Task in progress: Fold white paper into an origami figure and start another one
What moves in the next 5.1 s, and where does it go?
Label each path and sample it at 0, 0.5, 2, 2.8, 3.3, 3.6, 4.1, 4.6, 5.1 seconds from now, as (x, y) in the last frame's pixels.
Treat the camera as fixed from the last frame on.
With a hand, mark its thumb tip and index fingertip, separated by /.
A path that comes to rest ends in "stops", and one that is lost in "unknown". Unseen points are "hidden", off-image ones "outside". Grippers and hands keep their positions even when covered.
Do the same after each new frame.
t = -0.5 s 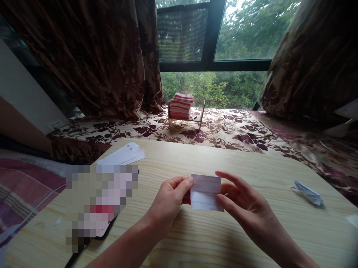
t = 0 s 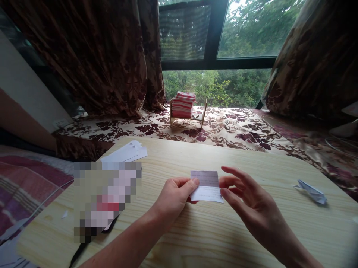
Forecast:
white paper sheet: (205, 186) (214, 199) (213, 195) (216, 202) (215, 206) (216, 203) (213, 187) (215, 186) (218, 187)
left hand: (204, 179)/(205, 193) (208, 181)/(211, 205) (213, 193)/(212, 197) (204, 192)/(207, 204) (211, 198)/(211, 211) (208, 194)/(207, 208) (212, 193)/(207, 206) (212, 197)/(214, 210) (214, 197)/(217, 210)
right hand: (223, 188)/(221, 169) (220, 195)/(215, 194) (215, 193)/(212, 194) (221, 192)/(223, 206) (216, 197)/(216, 210) (218, 190)/(218, 201) (218, 185)/(215, 192) (217, 189)/(214, 194) (226, 185)/(222, 179)

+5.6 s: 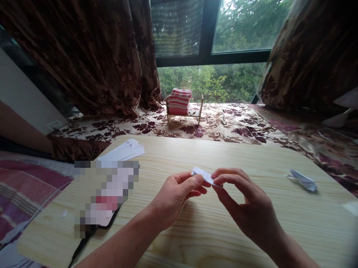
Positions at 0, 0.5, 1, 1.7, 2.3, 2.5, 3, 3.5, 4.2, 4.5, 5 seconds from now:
white paper sheet: (204, 176) (205, 178) (206, 180) (209, 182) (207, 181) (207, 181) (210, 178) (204, 175) (201, 186) (207, 192) (212, 194)
left hand: (205, 176)/(210, 182) (203, 177)/(212, 181) (206, 181)/(213, 184) (209, 183)/(210, 190) (201, 184)/(206, 192) (201, 184)/(207, 192) (199, 187)/(212, 177) (208, 183)/(211, 179) (194, 171)/(199, 172) (206, 182)/(211, 181) (209, 195)/(217, 194)
right hand: (218, 187)/(214, 186) (212, 193)/(211, 185) (212, 189)/(211, 182) (215, 185)/(211, 185) (214, 181)/(209, 186) (210, 188)/(207, 186) (215, 179)/(208, 178) (225, 175)/(211, 176) (217, 177)/(215, 176) (212, 184)/(210, 177) (217, 180)/(211, 177)

